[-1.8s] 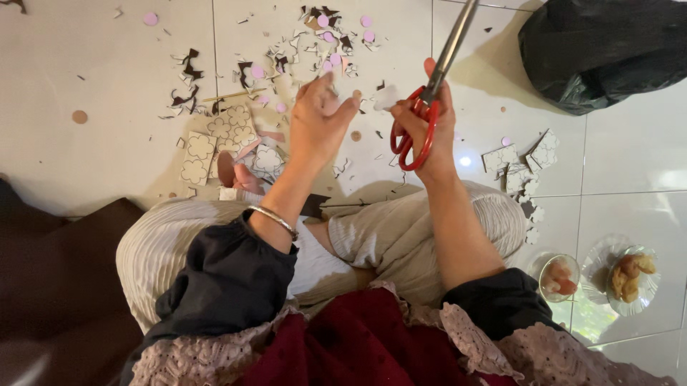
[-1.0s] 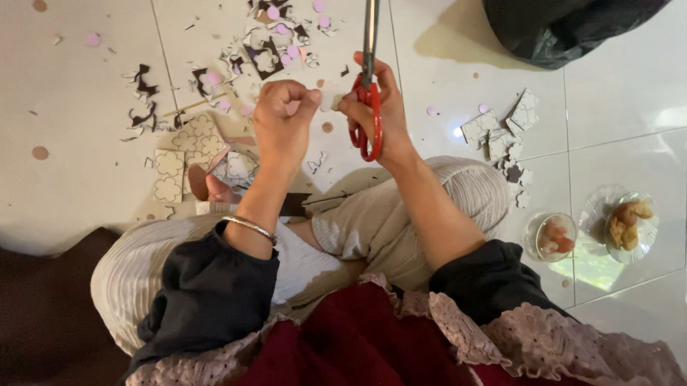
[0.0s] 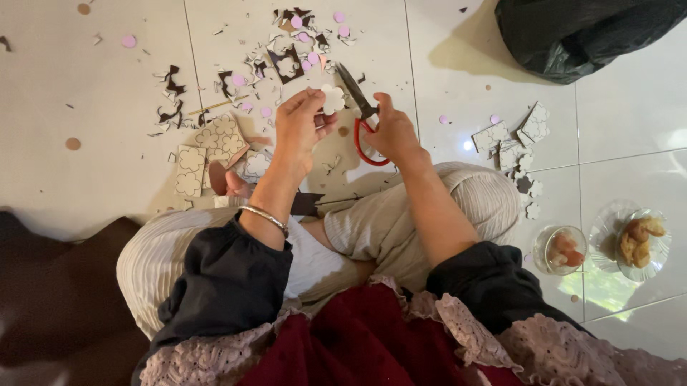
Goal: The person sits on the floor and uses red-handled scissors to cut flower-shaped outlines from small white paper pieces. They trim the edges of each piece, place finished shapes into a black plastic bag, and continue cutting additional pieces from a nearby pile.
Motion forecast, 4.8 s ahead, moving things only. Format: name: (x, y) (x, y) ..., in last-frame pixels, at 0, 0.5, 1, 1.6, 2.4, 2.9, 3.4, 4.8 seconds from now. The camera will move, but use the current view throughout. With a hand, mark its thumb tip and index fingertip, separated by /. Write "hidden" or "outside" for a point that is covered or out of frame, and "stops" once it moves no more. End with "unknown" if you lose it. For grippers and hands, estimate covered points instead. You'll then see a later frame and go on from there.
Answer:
red-handled scissors: (367, 112) (425, 115) stops
black plastic bag: (580, 34) (580, 34) (580, 34) (580, 34) (580, 34) (507, 36) (438, 37) (346, 81)
white flower cutout: (332, 100) (351, 118) (543, 136) hidden hidden hidden hidden hidden
left hand: (321, 91)/(328, 93) (347, 114)/(344, 110) (331, 114)/(328, 111) (312, 115)/(312, 107) (309, 124)/(310, 117) (321, 126)/(324, 118) (340, 102)/(323, 79) (310, 116)/(316, 48)
right hand: (362, 130)/(374, 89) (351, 131)/(350, 97) (542, 130)/(551, 112) (496, 157)/(513, 149) unknown

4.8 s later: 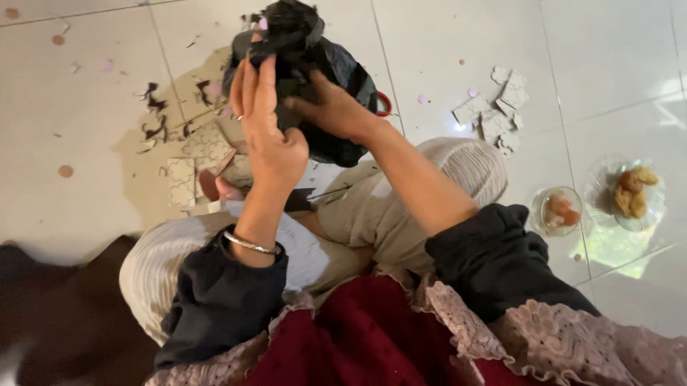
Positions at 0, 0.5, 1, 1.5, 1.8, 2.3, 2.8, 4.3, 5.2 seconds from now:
black plastic bag: (311, 88) (299, 93) (284, 109) (281, 110) (280, 108) (279, 108) (283, 105) (297, 87) (282, 105)
handful of flower cutouts: (508, 142) (508, 142) (508, 142) (508, 142) (508, 142) (505, 154) (517, 146) (291, 102) hidden
dark-backed flower cutout: hidden hidden hidden hidden hidden hidden hidden (522, 88) (508, 102)
left hand: (280, 128)/(271, 60) (267, 132)/(243, 65) (251, 142)/(229, 78) (247, 144)/(224, 79) (243, 140)/(220, 78) (244, 138)/(219, 74) (249, 137)/(226, 71) (261, 134)/(242, 67) (242, 134)/(217, 71)
right hand: (289, 95)/(300, 60) (466, 56)/(493, 20) (483, 81)/(485, 65) (510, 111)/(519, 111) (500, 118)/(511, 119) (482, 164)/(497, 137) (500, 149)/(508, 146) (278, 113)/(273, 69) (492, 105)/(499, 90)

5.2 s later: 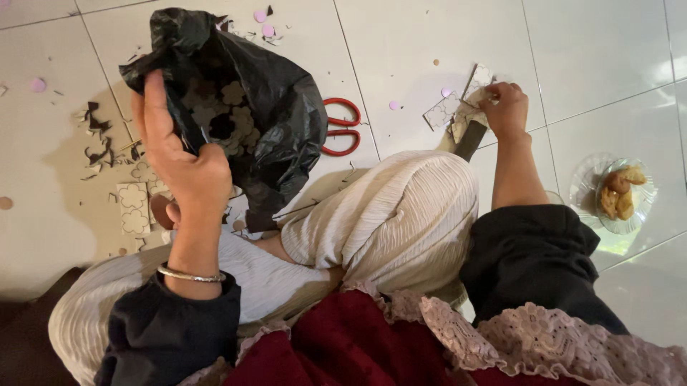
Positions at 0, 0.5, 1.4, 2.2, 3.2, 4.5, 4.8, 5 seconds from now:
black plastic bag: (238, 109) (237, 113) (256, 92) (257, 95) (262, 89) hidden (340, 13) (340, 13)
dark-backed flower cutout: (489, 92) (490, 92) (483, 71) hidden hidden hidden hidden hidden
left hand: (198, 142)/(157, 77) (197, 143)/(157, 79) (222, 123)/(175, 52) (233, 86)/(188, 14) (208, 73)/(166, 57) (251, 86)/(238, 37) (258, 121)/(250, 91) (260, 144)/(264, 125)
right hand: (474, 95)/(481, 78) (477, 97)/(485, 65) (493, 75)/(489, 53) (254, 82)/(231, 62) (259, 152)/(254, 146) unknown

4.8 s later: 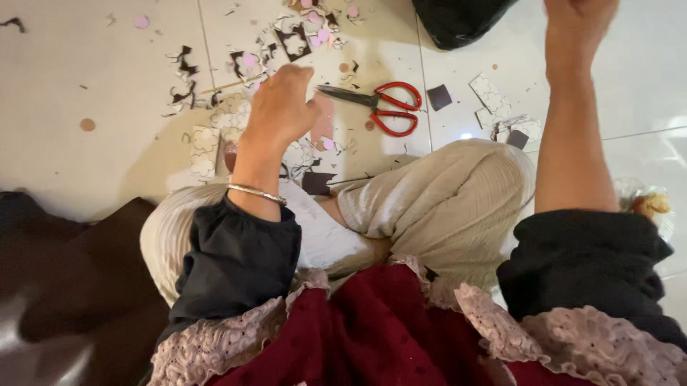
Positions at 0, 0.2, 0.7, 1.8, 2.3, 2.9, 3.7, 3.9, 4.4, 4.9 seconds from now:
red-handled scissors: (374, 102) (374, 102) (374, 102) (374, 102) (374, 102) (312, 117) (287, 47) (269, 43) (265, 28) (285, 34)
white paper piece with flower outline: hidden hidden hidden hidden (329, 92) (329, 56) (303, 39) (313, 46) (322, 51) (329, 52)
bunch of flower-printed paper pieces: (500, 113) (500, 113) (488, 112) (408, 106) stops
left hand: (313, 103)/(310, 74) (308, 126)/(313, 109) (279, 140)/(265, 119) (295, 129)/(289, 126) (328, 90)/(325, 81) (324, 53)/(330, 36) (298, 33)/(285, 35) (311, 42)/(297, 28) (322, 49)/(310, 32) (329, 49)/(316, 33)
right hand: outside (492, 97)/(576, 42) (463, 143)/(498, 105) (397, 137)/(411, 86) (353, 139)/(359, 107) (341, 151)/(349, 127) (349, 133)/(340, 111) (351, 130)/(338, 103) (369, 127)/(336, 107) (384, 126)/(343, 109)

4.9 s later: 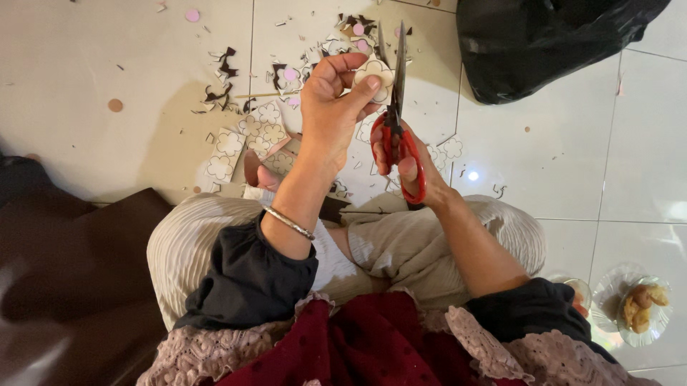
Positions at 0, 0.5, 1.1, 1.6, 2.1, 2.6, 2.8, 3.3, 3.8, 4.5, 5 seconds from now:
red-handled scissors: (394, 120) (395, 119) (400, 122) (399, 121) (401, 126) (401, 128) (403, 130) (410, 135) (402, 135) (398, 127) (399, 122)
white paper piece with flower outline: (374, 79) (376, 80) (372, 80) (375, 72) (369, 75) (366, 76) (364, 78) (363, 88) (363, 91) (375, 85) (388, 86)
left hand: (375, 77)/(365, 59) (376, 78)/(366, 59) (375, 78)/(358, 63) (387, 85)/(371, 59) (381, 90)/(368, 63) (380, 84)/(366, 56) (378, 88)/(363, 57) (376, 98)/(365, 65) (377, 96)/(364, 60) (389, 80)/(374, 66) (393, 81)/(381, 93)
right hand: (416, 168)/(373, 136) (423, 168)/(379, 142) (442, 169)/(392, 152) (430, 173)/(385, 147) (435, 176)/(393, 151) (436, 173)/(394, 153) (437, 176)/(399, 156) (446, 180)/(415, 160) (440, 181)/(390, 158) (436, 176)/(387, 155) (439, 176)/(381, 150)

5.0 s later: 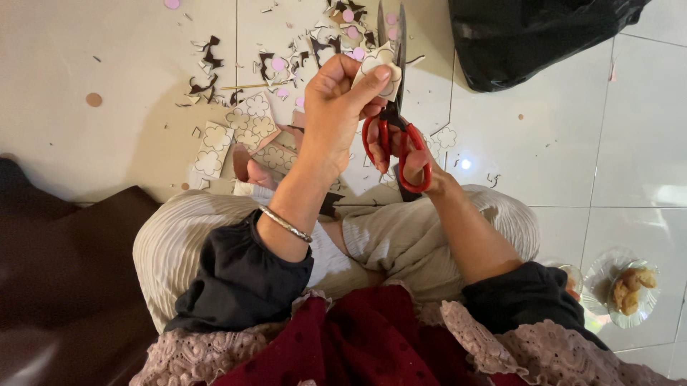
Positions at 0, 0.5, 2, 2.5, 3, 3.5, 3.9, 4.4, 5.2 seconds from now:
red-handled scissors: (391, 112) (394, 111) (404, 116) (403, 112) (404, 117) (402, 116) (400, 120) (396, 120) (396, 124)
white paper piece with flower outline: (378, 74) (380, 73) (374, 91) (371, 79) (370, 90) (372, 81) (367, 90) (368, 81) (362, 77)
left hand: (383, 69)/(371, 82) (383, 70)/(374, 81) (383, 77)/(375, 83) (394, 76)/(388, 73) (392, 91)/(386, 90) (386, 72)/(385, 66) (383, 86)/(379, 85) (385, 80)/(377, 86) (376, 84)/(356, 100)
right hand: (431, 166)/(373, 141) (434, 165)/(386, 145) (457, 167)/(404, 148) (449, 165)/(394, 143) (454, 170)/(397, 146) (430, 164)/(397, 145) (440, 170)/(395, 146) (444, 171)/(382, 144) (439, 168)/(390, 152)

